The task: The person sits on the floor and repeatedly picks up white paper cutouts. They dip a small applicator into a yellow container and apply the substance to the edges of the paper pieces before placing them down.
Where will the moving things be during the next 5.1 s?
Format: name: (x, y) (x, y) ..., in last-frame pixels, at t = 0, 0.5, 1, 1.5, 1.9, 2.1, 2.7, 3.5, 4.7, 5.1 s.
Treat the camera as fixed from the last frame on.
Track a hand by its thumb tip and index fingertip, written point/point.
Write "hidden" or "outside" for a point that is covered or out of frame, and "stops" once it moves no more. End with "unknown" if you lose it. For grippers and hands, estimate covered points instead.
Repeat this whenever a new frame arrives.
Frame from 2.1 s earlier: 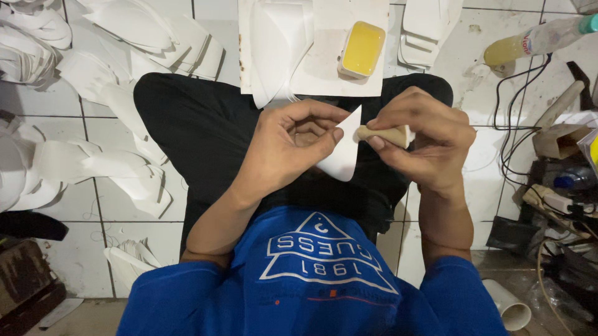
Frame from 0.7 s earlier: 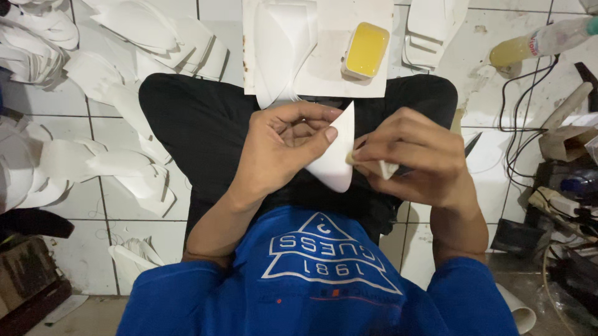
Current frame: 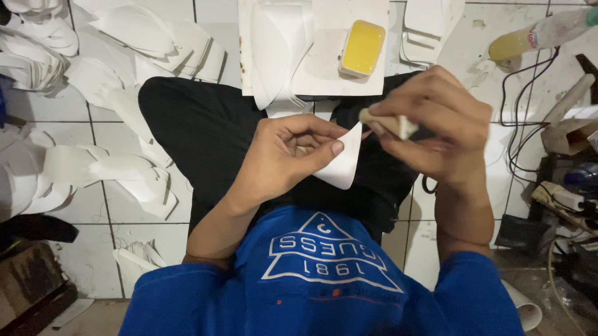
small beige glue applicator: (389, 123) (372, 151) (383, 139) (365, 147) (363, 147) (369, 163) (366, 120) (386, 50) (372, 87) (365, 131)
white paper cutout: (344, 161) (333, 147) (330, 146) (327, 140) (324, 141) (318, 136) (324, 140) (298, 106) (301, 105) (316, 124)
left hand: (341, 149)/(346, 135) (328, 118)/(328, 108) (330, 133)/(333, 135) (327, 118)/(330, 126) (326, 116)/(323, 129) (317, 105)/(307, 120) (333, 145)/(345, 118) (303, 98)/(304, 90) (315, 116)/(306, 105) (332, 135)/(328, 114)
right hand: (369, 119)/(373, 108) (350, 148)/(353, 137) (362, 140)/(364, 129) (350, 149)/(347, 136) (355, 148)/(346, 136) (357, 168)/(347, 158) (349, 122)/(347, 113) (372, 55)/(377, 50) (367, 92)/(373, 86) (350, 137)/(350, 131)

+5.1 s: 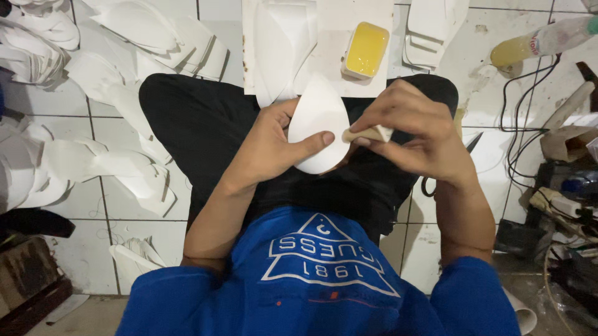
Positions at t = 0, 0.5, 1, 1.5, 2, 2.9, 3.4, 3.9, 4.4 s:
small beige glue applicator: (369, 134) (370, 136) (369, 138) (379, 125) (368, 153) (375, 48) (376, 84) (371, 115) (372, 114)
white paper cutout: (320, 125) (318, 119) (314, 116) (324, 127) (315, 121) (296, 98) (299, 96) (322, 109) (320, 104)
left hand: (335, 137)/(331, 116) (332, 133)/(333, 116) (327, 115)/(321, 99) (339, 139)/(342, 118) (329, 127)/(330, 113) (307, 114)/(303, 88) (315, 110)/(306, 93) (334, 136)/(329, 107) (331, 129)/(329, 102)
right hand: (354, 139)/(354, 133) (363, 143)/(355, 128) (353, 139)/(352, 127) (362, 125)/(362, 114) (348, 155)/(351, 143) (368, 54)/(374, 44) (377, 92)/(380, 82) (355, 120)/(358, 112) (355, 121)/(357, 107)

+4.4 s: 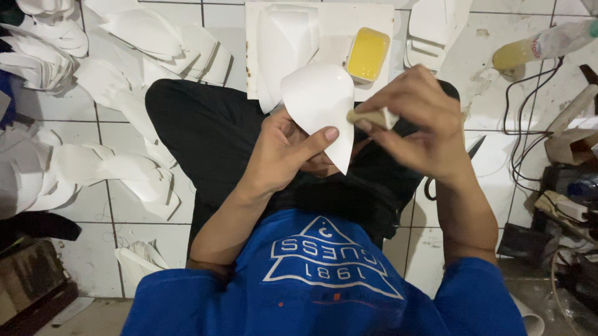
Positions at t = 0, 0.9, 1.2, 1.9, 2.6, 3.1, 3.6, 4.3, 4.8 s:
small beige glue applicator: (374, 118) (371, 169) (374, 111) (352, 163) (390, 151) (463, 68) (450, 51) (399, 57) (372, 46)
white paper cutout: (322, 108) (312, 98) (324, 110) (303, 86) (280, 32) outside outside outside hidden
left hand: (333, 132)/(331, 106) (326, 124)/(320, 94) (336, 143)/(333, 112) (316, 107)/(304, 79) (293, 49)/(261, 20) outside outside outside (260, 60)/(252, 45)
right hand: (357, 125)/(359, 111) (360, 162)/(349, 160) (368, 113)/(364, 98) (349, 162)/(340, 151) (375, 151)/(380, 140) (448, 64)/(453, 66) (442, 48)/(442, 46) (389, 58)/(396, 54) (368, 54)/(374, 49)

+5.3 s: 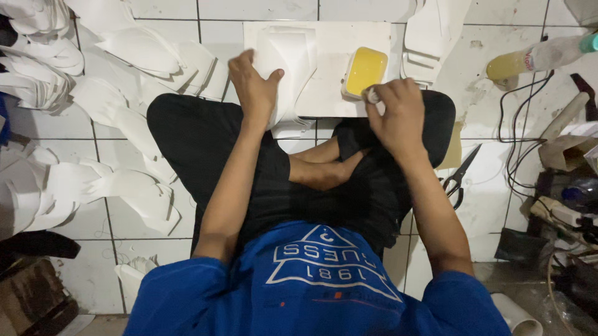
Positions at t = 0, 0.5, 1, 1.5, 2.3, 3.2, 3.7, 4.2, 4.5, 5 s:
small beige glue applicator: (372, 95) (376, 102) (379, 107) (390, 142) (386, 145) (387, 147) (374, 188) (357, 198) (377, 191) (374, 167)
white paper cutout: (283, 75) (249, 74) (291, 119) (344, 172) (352, 184) (354, 190) (341, 177) (334, 149) (323, 156) (329, 162)
left hand: (280, 71)/(252, 52) (258, 63)/(235, 48) (291, 100)/(291, 89) (339, 147)/(341, 131) (349, 162)/(350, 145) (349, 169)/(353, 152) (334, 141)/(335, 137) (318, 119)/(317, 100) (334, 158)/(331, 143) (338, 171)/(342, 154)
right hand: (368, 95)/(373, 92) (371, 102)/(376, 98) (371, 111)/(378, 105) (371, 146)/(378, 136) (368, 147)/(371, 139) (373, 147)/(375, 136) (361, 189)/(359, 177) (343, 208)/(343, 199) (362, 202)/(365, 199) (361, 164)/(357, 162)

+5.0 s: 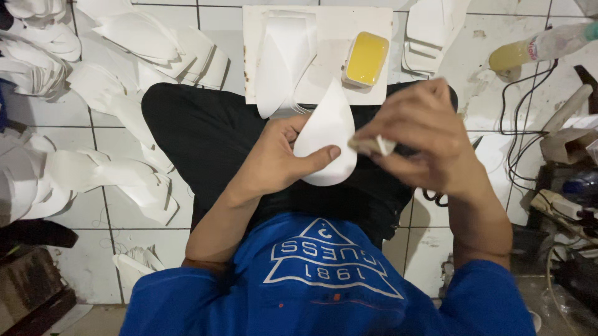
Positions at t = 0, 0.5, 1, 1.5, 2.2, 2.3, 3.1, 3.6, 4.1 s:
small beige glue applicator: (374, 145) (369, 153) (369, 141) (371, 151) (378, 142) (367, 163) (372, 157) (357, 178) (379, 180)
white paper cutout: (328, 137) (320, 128) (319, 121) (321, 130) (326, 125) (322, 116) (326, 113) (309, 99) (313, 102)
left hand: (337, 151)/(342, 135) (327, 124)/(325, 114) (328, 126)/(323, 103) (336, 137)/(337, 118) (335, 148)/(335, 117) (333, 140)/(329, 99) (336, 144)/(334, 107) (326, 127)/(323, 97) (329, 139)/(321, 88)
right hand: (360, 142)/(357, 140) (352, 146)/(356, 139) (354, 137)/(357, 129) (353, 146)/(359, 141) (358, 140)/(363, 130) (348, 165)/(352, 153) (352, 152)/(361, 144) (357, 171)/(344, 170) (367, 170)/(366, 174)

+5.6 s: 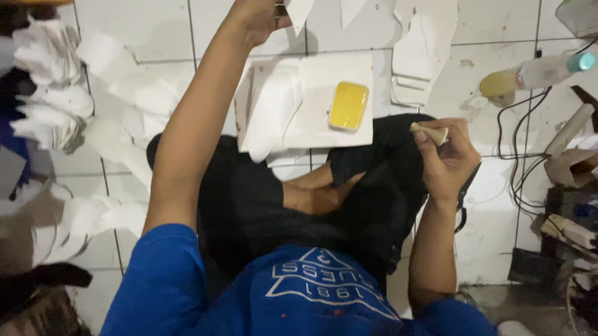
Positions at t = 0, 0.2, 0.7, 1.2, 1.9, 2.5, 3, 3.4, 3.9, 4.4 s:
small beige glue applicator: (431, 133) (431, 122) (438, 117) (401, 127) (357, 95) (361, 116) (368, 127) (358, 200) (335, 214) (332, 231)
white paper cutout: (300, 12) outside outside (331, 14) hidden hidden hidden hidden hidden hidden
white paper cutout: (272, 111) (272, 111) (272, 111) (272, 111) (271, 114) (257, 129) (255, 180) (282, 234) (288, 263) (289, 256)
left hand: outside outside (322, 7)/outside outside/(267, 10) (268, 114)/(251, 106) (247, 111)/(239, 113) (268, 149)/(269, 140) (298, 194)/(297, 179) (304, 219)/(309, 204) (301, 213)/(304, 197)
right hand: (414, 131)/(422, 129) (422, 119)/(424, 117) (429, 112)/(429, 113) (391, 125)/(393, 121) (353, 99)/(359, 93) (352, 115)/(362, 115) (359, 132)/(366, 127) (336, 209)/(344, 194) (316, 217)/(320, 204) (316, 237)/(321, 225)

